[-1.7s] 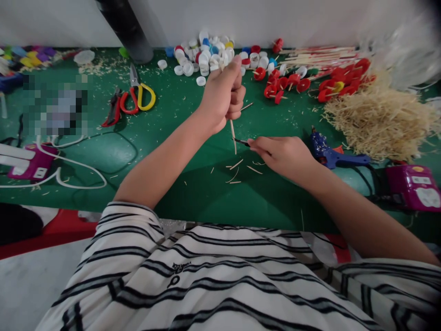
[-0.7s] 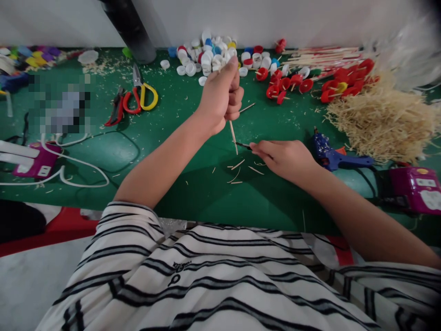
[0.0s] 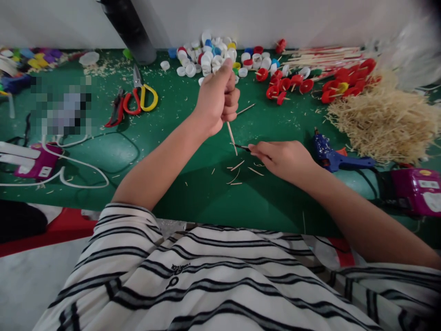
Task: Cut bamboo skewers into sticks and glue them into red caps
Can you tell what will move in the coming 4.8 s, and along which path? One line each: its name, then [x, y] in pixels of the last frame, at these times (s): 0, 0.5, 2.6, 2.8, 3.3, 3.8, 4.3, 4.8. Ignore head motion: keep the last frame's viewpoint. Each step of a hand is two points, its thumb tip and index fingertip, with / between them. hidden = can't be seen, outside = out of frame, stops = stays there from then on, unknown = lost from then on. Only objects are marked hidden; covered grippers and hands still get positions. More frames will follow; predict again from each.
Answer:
left hand: [235, 53]/[220, 90] [244, 61]/[227, 96] [255, 59]/[235, 96] [260, 67]/[234, 97] [262, 60]/[233, 98] [264, 72]/[235, 99] [260, 70]/[234, 99] [259, 69]/[232, 99]
right hand: [255, 152]/[251, 152] [249, 151]/[244, 151] [248, 153]/[248, 153] [247, 155]/[250, 155] [249, 154]/[253, 155] [247, 155]/[253, 156] [246, 153]/[249, 153] [249, 156]/[254, 158]

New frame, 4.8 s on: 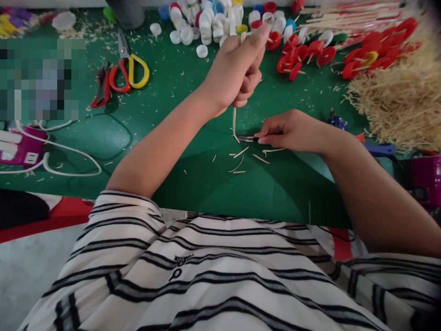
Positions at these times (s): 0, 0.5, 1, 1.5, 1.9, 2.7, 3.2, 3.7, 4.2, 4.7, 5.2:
black craft knife: [259, 138] [255, 137] [259, 147] [264, 135] [321, 106] [283, 139] [249, 129] [249, 136] [247, 134] [248, 129] [250, 135]
left hand: [275, 23]/[238, 68] [276, 28]/[241, 69] [270, 29]/[239, 68] [276, 33]/[239, 69] [283, 11]/[241, 68] outside/[241, 70] [283, 7]/[240, 69] [273, 7]/[236, 67] [263, 27]/[243, 66] [266, 16]/[238, 62] [260, 17]/[235, 64]
right hand: [254, 142]/[259, 144] [252, 140]/[254, 142] [255, 155]/[257, 155] [259, 138]/[259, 137] [313, 114]/[304, 98] [287, 142]/[275, 132] [254, 128]/[243, 119] [258, 139]/[245, 131] [256, 136]/[242, 129] [256, 131]/[243, 121] [261, 139]/[245, 128]

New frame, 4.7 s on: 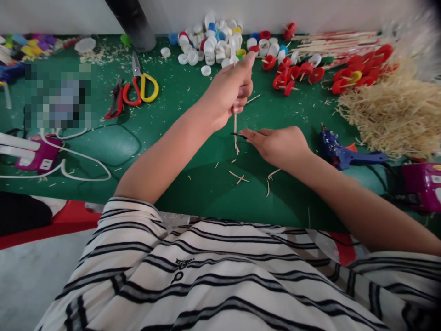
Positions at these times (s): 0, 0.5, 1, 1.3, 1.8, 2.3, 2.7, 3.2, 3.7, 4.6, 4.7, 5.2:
bamboo skewer: [235, 118] [234, 120] [236, 123] [237, 127] [238, 131] [241, 130] stops
black craft knife: [247, 138] [249, 144] [251, 145] [250, 146] [256, 150] [252, 141] [253, 146] [258, 142] [255, 140] [254, 135] [253, 135] [255, 145]
left hand: [261, 47]/[238, 83] [256, 48]/[236, 84] [266, 50]/[239, 91] [278, 60]/[245, 95] [274, 62]/[248, 100] [290, 59]/[252, 97] [284, 54]/[251, 99] [286, 61]/[251, 98] [287, 59]/[251, 100] [278, 62]/[252, 99] [273, 65]/[251, 98] [278, 70]/[251, 99]
right hand: [255, 140]/[243, 131] [260, 147]/[245, 137] [260, 148]/[246, 138] [259, 148]/[246, 141] [267, 153]/[251, 144] [259, 140]/[247, 134] [263, 148]/[249, 140] [263, 142]/[255, 136] [261, 144]/[250, 135] [263, 136]/[252, 130] [261, 137]/[250, 129] [261, 146]/[251, 139]

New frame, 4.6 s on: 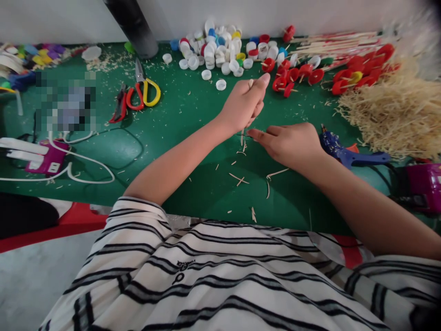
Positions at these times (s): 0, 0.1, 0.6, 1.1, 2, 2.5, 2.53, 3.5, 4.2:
bamboo skewer: [243, 131] [242, 132] [242, 132] [241, 131] [241, 130] [242, 130] [242, 131] [243, 132] [244, 117]
black craft knife: [254, 137] [253, 138] [255, 147] [254, 138] [257, 147] [255, 137] [255, 137] [255, 149] [254, 136]
left hand: [276, 66]/[251, 103] [271, 70]/[250, 102] [276, 74]/[250, 102] [275, 49]/[248, 99] [260, 48]/[246, 99] [273, 57]/[258, 95] [272, 58]/[258, 95] [281, 73]/[258, 95] [274, 81]/[260, 96]
right hand: [263, 139]/[252, 132] [261, 139]/[250, 131] [262, 148]/[251, 141] [258, 141]/[251, 131] [265, 149]/[253, 142] [261, 139]/[252, 131] [261, 140]/[252, 132] [267, 153]/[250, 141] [261, 140]/[250, 131]

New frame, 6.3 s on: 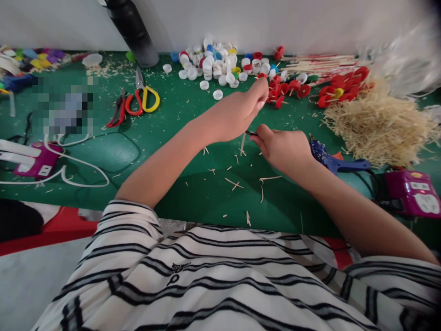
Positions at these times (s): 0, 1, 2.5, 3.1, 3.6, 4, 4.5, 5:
bamboo skewer: [245, 134] [244, 129] [244, 131] [243, 126] [242, 128] [243, 132] [243, 132] [241, 123]
black craft knife: [257, 135] [254, 139] [252, 144] [254, 146] [254, 137] [255, 132] [255, 134] [256, 144]
left hand: [263, 103]/[260, 109] [260, 98]/[257, 108] [259, 101]/[258, 108] [257, 99]/[256, 106] [254, 99]/[254, 108] [258, 101]/[256, 107] [258, 101]/[259, 109] [255, 97]/[251, 105]
right hand: [254, 137]/[259, 137] [251, 139]/[257, 141] [249, 143]/[257, 144] [251, 148]/[258, 148] [250, 141]/[256, 141] [251, 134]/[258, 136] [251, 135]/[258, 137] [252, 146]/[259, 146]

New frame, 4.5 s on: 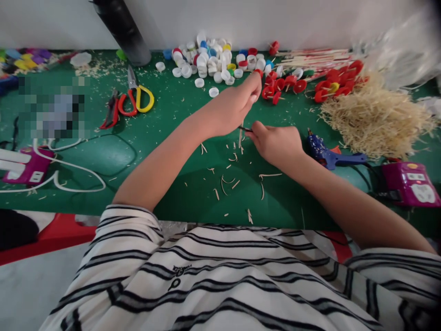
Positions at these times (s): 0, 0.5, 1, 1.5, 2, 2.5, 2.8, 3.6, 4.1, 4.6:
bamboo skewer: [241, 130] [239, 121] [241, 125] [241, 124] [241, 122] [241, 122] [241, 123] [243, 132] stops
black craft knife: [253, 131] [254, 141] [251, 138] [250, 134] [253, 140] [251, 148] [252, 144] [255, 140] [310, 105] [322, 135]
left hand: [255, 98]/[257, 106] [252, 94]/[248, 102] [254, 95]/[253, 104] [251, 97]/[253, 101] [247, 96]/[247, 98] [252, 92]/[247, 97] [251, 94]/[248, 99] [255, 111]/[253, 109] [262, 109]/[255, 112] [258, 110]/[252, 109]
right hand: [250, 133]/[256, 135] [250, 144]/[257, 144] [246, 140]/[252, 140] [247, 136]/[254, 137] [249, 142]/[255, 141] [249, 150]/[254, 149] [248, 146]/[255, 144] [251, 141]/[258, 139] [299, 109]/[300, 96] [308, 145]/[312, 133]

